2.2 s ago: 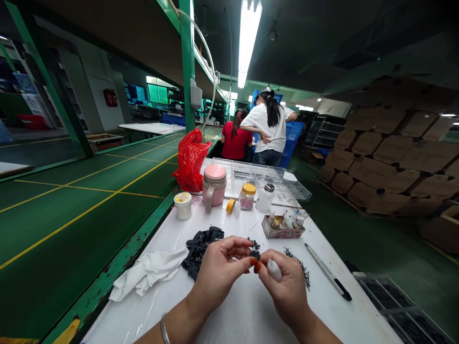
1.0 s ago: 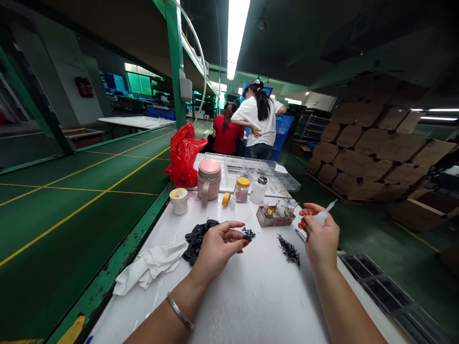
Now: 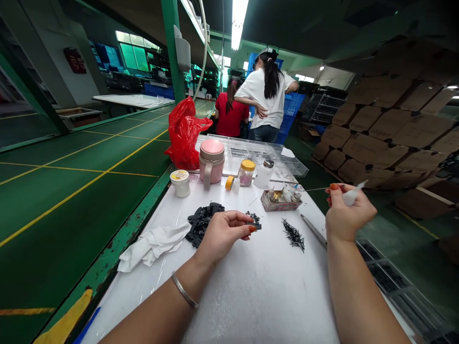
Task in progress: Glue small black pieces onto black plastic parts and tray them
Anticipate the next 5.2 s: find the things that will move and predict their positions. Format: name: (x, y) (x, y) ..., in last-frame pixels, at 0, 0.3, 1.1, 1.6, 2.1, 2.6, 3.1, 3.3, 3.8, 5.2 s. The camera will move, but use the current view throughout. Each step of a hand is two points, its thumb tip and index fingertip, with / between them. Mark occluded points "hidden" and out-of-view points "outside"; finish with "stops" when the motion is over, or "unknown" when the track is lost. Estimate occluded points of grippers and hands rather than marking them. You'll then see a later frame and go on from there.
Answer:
white glue bottle: (351, 196) (331, 206) (322, 212) (346, 194) (325, 190) (324, 190) (309, 194) (320, 189) (275, 219) (272, 220)
black plastic part: (256, 226) (258, 229) (259, 230) (259, 230) (258, 230) (259, 231) (260, 233) (260, 231) (250, 217) (254, 227)
thin metal pick: (314, 189) (284, 209) (281, 213) (314, 190) (306, 190) (305, 192) (298, 194) hidden hidden hidden
left hand: (259, 227)/(255, 223) (261, 230)/(257, 227) (262, 232)/(259, 228) (263, 232)/(259, 228) (261, 232)/(258, 230) (262, 234)/(258, 231) (262, 234)/(259, 232) (262, 232)/(258, 229) (252, 218)/(246, 212) (255, 226)/(247, 224)
right hand: (331, 184)/(330, 186) (307, 197)/(306, 200) (297, 203)/(298, 206) (329, 185)/(326, 187) (317, 186)/(313, 188) (315, 186)/(312, 188) (303, 191)/(302, 194) (310, 187)/(311, 186) (256, 219)/(255, 220) (257, 232)/(261, 235)

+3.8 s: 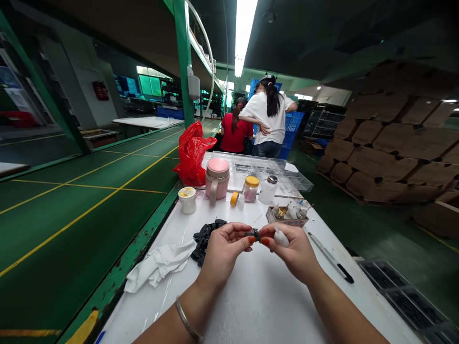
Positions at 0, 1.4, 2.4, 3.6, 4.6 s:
black plastic part: (256, 235) (261, 246) (259, 248) (258, 239) (255, 234)
left hand: (258, 237)/(252, 230) (261, 244)/(254, 242) (261, 247)/(255, 230) (260, 243)/(257, 231) (257, 237)/(251, 227)
right hand: (262, 237)/(261, 238) (264, 251)/(268, 254) (263, 255)/(267, 257) (257, 247)/(267, 258) (261, 237)/(262, 240)

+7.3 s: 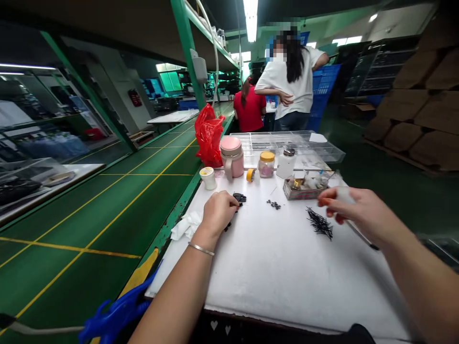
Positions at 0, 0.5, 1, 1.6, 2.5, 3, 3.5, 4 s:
white glue bottle: (344, 196) (313, 200) (311, 210) (306, 200) (292, 216) (283, 223) stops
black plastic part: (237, 204) (249, 202) (260, 210) (254, 202) (266, 213) stops
small black pin: hidden hidden hidden (290, 210) (272, 211) (271, 212) stops
left hand: (235, 207)/(238, 206) (251, 206)/(252, 204) (262, 207)/(262, 202) (256, 206)/(252, 199) (270, 213)/(270, 212) (270, 213)/(267, 211) (267, 211)/(264, 212) (267, 211)/(264, 212)
right hand: (323, 201)/(322, 201) (307, 208)/(306, 211) (311, 218)/(313, 219) (294, 205)/(292, 208) (281, 213)/(277, 213) (276, 214)/(274, 218) (275, 216)/(271, 218) (272, 217)/(270, 219)

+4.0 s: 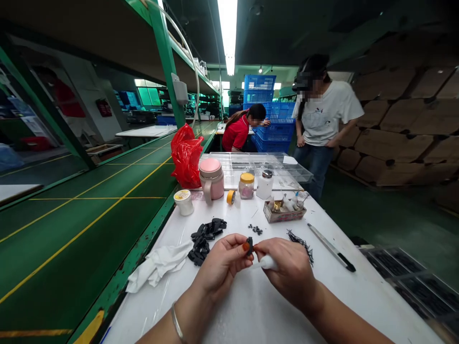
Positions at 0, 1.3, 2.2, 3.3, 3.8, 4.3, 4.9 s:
white glue bottle: (268, 262) (277, 246) (281, 232) (291, 233) stops
right hand: (258, 253)/(256, 255) (258, 249)/(260, 252) (269, 235)/(267, 228) (280, 232)/(283, 234) stops

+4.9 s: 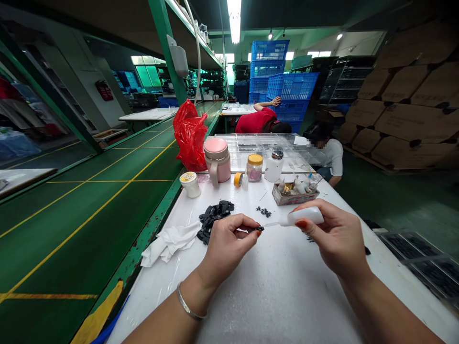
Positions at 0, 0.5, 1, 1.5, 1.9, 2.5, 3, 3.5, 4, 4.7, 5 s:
white glue bottle: (306, 217) (306, 216) (306, 217) (306, 217) (316, 204) (277, 225) (282, 225) (317, 204) (308, 205) (305, 219) (301, 221)
black plastic part: (258, 229) (258, 229) (258, 228) (258, 228) (258, 228) (258, 225) (260, 224) (291, 203) (285, 205) (277, 220) (275, 228)
tiny black round piece: hidden hidden hidden hidden hidden hidden hidden hidden (259, 207) (270, 213) (262, 210)
left hand: (261, 231)/(262, 230) (261, 231)/(261, 230) (261, 231)/(262, 230) (260, 232)/(261, 229) (261, 230)/(259, 226) (260, 225)/(255, 221) (262, 227)/(249, 205) (242, 206)/(239, 205) (256, 209)/(259, 210) (269, 209)/(260, 210) (264, 215)/(259, 209)
right hand: (293, 217)/(296, 218) (293, 216)/(296, 218) (293, 217)/(296, 217) (293, 217)/(297, 217) (317, 201)/(310, 204) (259, 228)/(259, 230) (262, 226)/(264, 234) (293, 200)/(296, 207) (289, 204)/(291, 210) (282, 217)/(284, 226) (280, 224)/(283, 234)

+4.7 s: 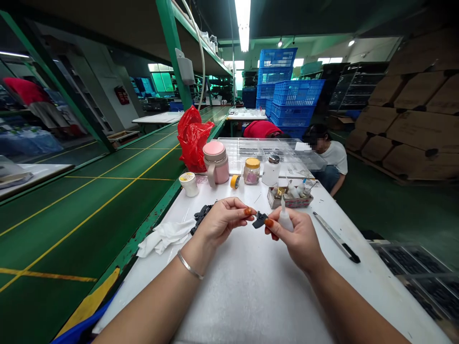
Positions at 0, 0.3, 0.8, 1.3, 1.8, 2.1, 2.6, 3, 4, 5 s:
white glue bottle: (285, 220) (281, 221) (277, 222) (277, 222) (280, 222) (280, 222) (280, 222) (280, 222) (280, 224) (278, 226)
black plastic part: (260, 220) (256, 227) (253, 229) stops
tiny black round piece: (255, 213) (247, 210) (250, 221) (250, 221) (249, 220) (247, 218) (250, 222) stops
left hand: (253, 209)/(246, 210) (246, 214)/(245, 209) (250, 220)/(249, 217) (252, 224)/(248, 218) (247, 221)/(246, 216) (247, 217)/(246, 214) (249, 217)/(246, 213) (250, 219)/(247, 217) (250, 218)/(249, 219) (253, 220)/(251, 220)
right hand: (263, 217)/(267, 225) (260, 223)/(264, 233) (258, 226)/(263, 236) (257, 228)/(262, 237) (259, 225)/(264, 236) (259, 227)/(265, 237) (259, 226)/(264, 236) (259, 227)/(263, 235) (257, 229)/(263, 237) (256, 228)/(262, 240)

